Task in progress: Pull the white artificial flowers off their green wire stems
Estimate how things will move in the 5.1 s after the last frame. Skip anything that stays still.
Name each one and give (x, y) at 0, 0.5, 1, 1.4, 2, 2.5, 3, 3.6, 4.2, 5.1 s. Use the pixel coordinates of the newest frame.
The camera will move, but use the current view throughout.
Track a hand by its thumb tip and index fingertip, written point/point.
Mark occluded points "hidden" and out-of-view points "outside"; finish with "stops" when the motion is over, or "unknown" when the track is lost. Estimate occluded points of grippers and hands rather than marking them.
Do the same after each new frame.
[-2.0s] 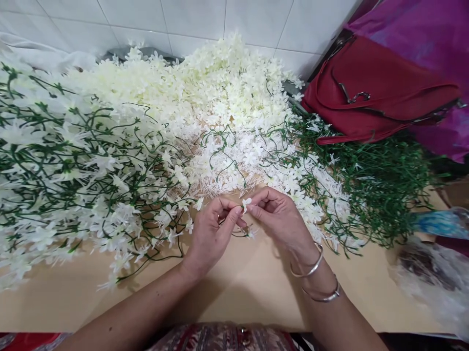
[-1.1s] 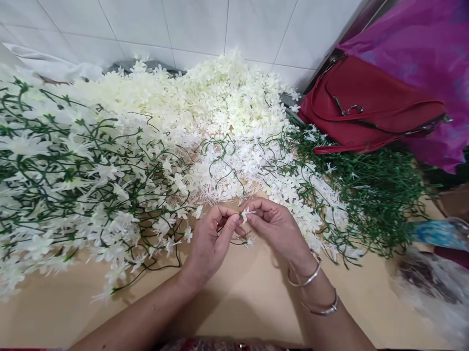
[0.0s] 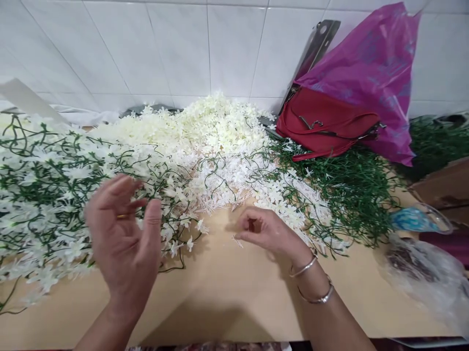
forked green wire stem: hidden hidden hidden hidden (242, 236) (235, 230) (235, 230) (235, 230) (235, 230) (247, 233)
white artificial flower: hidden hidden hidden hidden hidden hidden (224, 200) (241, 197) (241, 198) (261, 199)
left hand: (163, 203)/(142, 181) (190, 199)/(181, 177) (234, 201)/(240, 196) (228, 190)/(234, 190) (245, 229)/(250, 230) (220, 198)/(223, 201) (226, 195)/(228, 199) (241, 198)/(240, 195) (242, 199)/(244, 196) (248, 221)/(253, 216)
right hand: (235, 235)/(244, 232) (256, 211)/(251, 217) (264, 197)/(258, 200) (259, 199)/(254, 200) (256, 197)/(256, 195) (252, 198)/(252, 197) (251, 198)/(254, 197) (248, 201)/(246, 203) (247, 201)/(244, 204) (263, 194)/(264, 195)

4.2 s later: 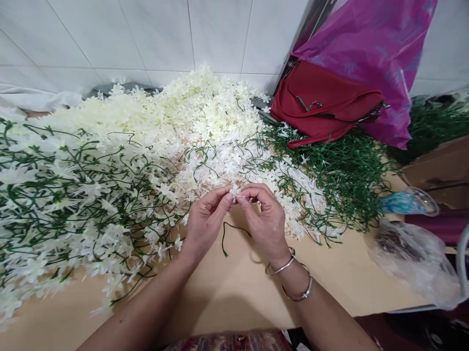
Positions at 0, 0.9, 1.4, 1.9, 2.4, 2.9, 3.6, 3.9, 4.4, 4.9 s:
forked green wire stem: (229, 226) (242, 229) (227, 222) (228, 227) (230, 232) (230, 232) (231, 230) (229, 233) (229, 234) (235, 238)
white artificial flower: (234, 192) (256, 192) (255, 190) (245, 200) (239, 202) (239, 205) (240, 202) (239, 202) (239, 204) (244, 207)
left hand: (235, 194)/(237, 190) (242, 216)/(247, 211) (236, 205)/(237, 204) (235, 204)/(236, 203) (234, 205)/(233, 208) (234, 205)/(234, 208) (235, 204)/(234, 206) (235, 203)/(235, 207) (235, 205)/(235, 209) (239, 210)/(238, 213)
right hand: (240, 195)/(238, 199) (258, 187)/(259, 189) (254, 189)/(255, 191) (244, 201)/(246, 203) (236, 203)/(241, 205) (236, 203)/(241, 207) (240, 204)/(242, 201) (237, 203)/(240, 203) (236, 203)/(240, 207) (246, 194)/(250, 194)

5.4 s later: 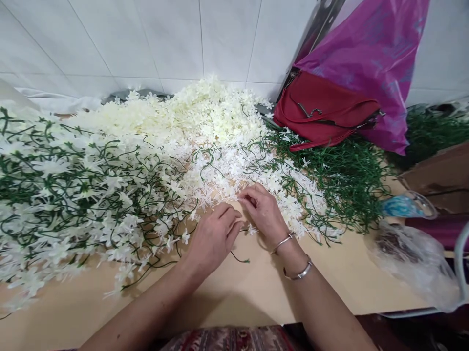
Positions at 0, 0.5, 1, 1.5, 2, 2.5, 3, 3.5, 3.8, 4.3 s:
white artificial flower: (251, 229) (256, 239) stops
left hand: (239, 220)/(240, 221) (222, 190)/(228, 188) (231, 193)/(227, 194) (235, 191)/(235, 194) (237, 196)/(238, 196) (235, 198)/(238, 194) (239, 198)/(239, 193) (240, 198)/(240, 194) (240, 197)/(238, 192) (239, 201)/(241, 197)
right hand: (241, 198)/(237, 200) (260, 185)/(256, 186) (261, 183)/(263, 188) (245, 194)/(252, 191) (242, 196)/(247, 196) (241, 196)/(251, 194) (243, 193)/(257, 191) (242, 194)/(254, 192) (244, 192)/(258, 190) (242, 194)/(250, 185)

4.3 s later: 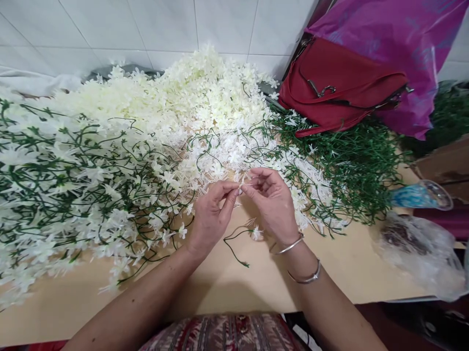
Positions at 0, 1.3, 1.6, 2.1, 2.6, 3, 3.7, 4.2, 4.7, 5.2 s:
forked green wire stem: (229, 240) (229, 240) (242, 254) (261, 249) (226, 213) (225, 227) (225, 230) (223, 231) (225, 232) (229, 227)
white artificial flower: (256, 233) (256, 233) (256, 233) (278, 262) (231, 240) (241, 247) (243, 245) (241, 245) (240, 246) (244, 234)
white artificial flower: (241, 183) (268, 178) (265, 179) (263, 179) (248, 195) (244, 203) (239, 206) (233, 206) stops
left hand: (238, 192)/(241, 188) (251, 245)/(255, 241) (252, 261)/(244, 267) (263, 245)/(263, 249) (234, 206)/(232, 210) stops
right hand: (242, 185)/(251, 174) (269, 173)/(277, 174) (268, 173)/(272, 173) (264, 176)/(267, 176) (246, 194)/(249, 191) (243, 201)/(243, 201) (237, 203)/(241, 205) (231, 203)/(235, 204) stops

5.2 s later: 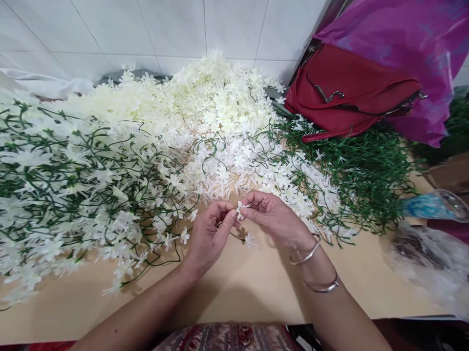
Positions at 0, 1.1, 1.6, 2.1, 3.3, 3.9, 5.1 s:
white artificial flower: hidden hidden hidden hidden (241, 209) (221, 207) (231, 214)
left hand: (236, 211)/(235, 213) (143, 176)/(94, 142) unknown
right hand: (238, 209)/(241, 208) (256, 195)/(254, 191) (249, 198)/(248, 194) (217, 178)/(214, 176) (248, 217)/(248, 214) (268, 207)/(257, 204) (235, 216)/(233, 215)

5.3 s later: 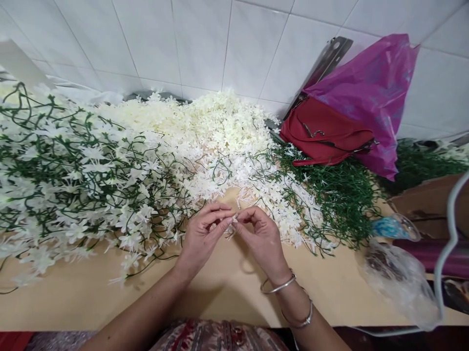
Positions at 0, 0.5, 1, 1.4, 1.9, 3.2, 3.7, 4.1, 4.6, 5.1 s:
white artificial flower: (234, 220) (236, 222) (233, 219) (237, 218) (237, 217) (301, 207) (272, 208) (248, 222) (243, 225) (242, 225)
forked green wire stem: hidden hidden hidden hidden hidden hidden (241, 210) (228, 233) (226, 238) (224, 240)
left hand: (230, 218)/(235, 213) (232, 220)/(239, 216) (230, 221)/(230, 215) (232, 221)/(236, 215) (230, 222)/(236, 220) (261, 207)/(267, 207) (245, 198)/(248, 196) (234, 219)/(235, 222) (237, 222)/(237, 228) (236, 224)/(237, 229)
right hand: (234, 219)/(238, 220) (237, 221)/(242, 213) (235, 220)/(245, 211) (236, 219)/(245, 211) (236, 219)/(238, 214) (300, 205)/(297, 209) (273, 204)/(270, 206) (248, 218)/(247, 221) (242, 221)/(244, 223) (240, 220)/(242, 223)

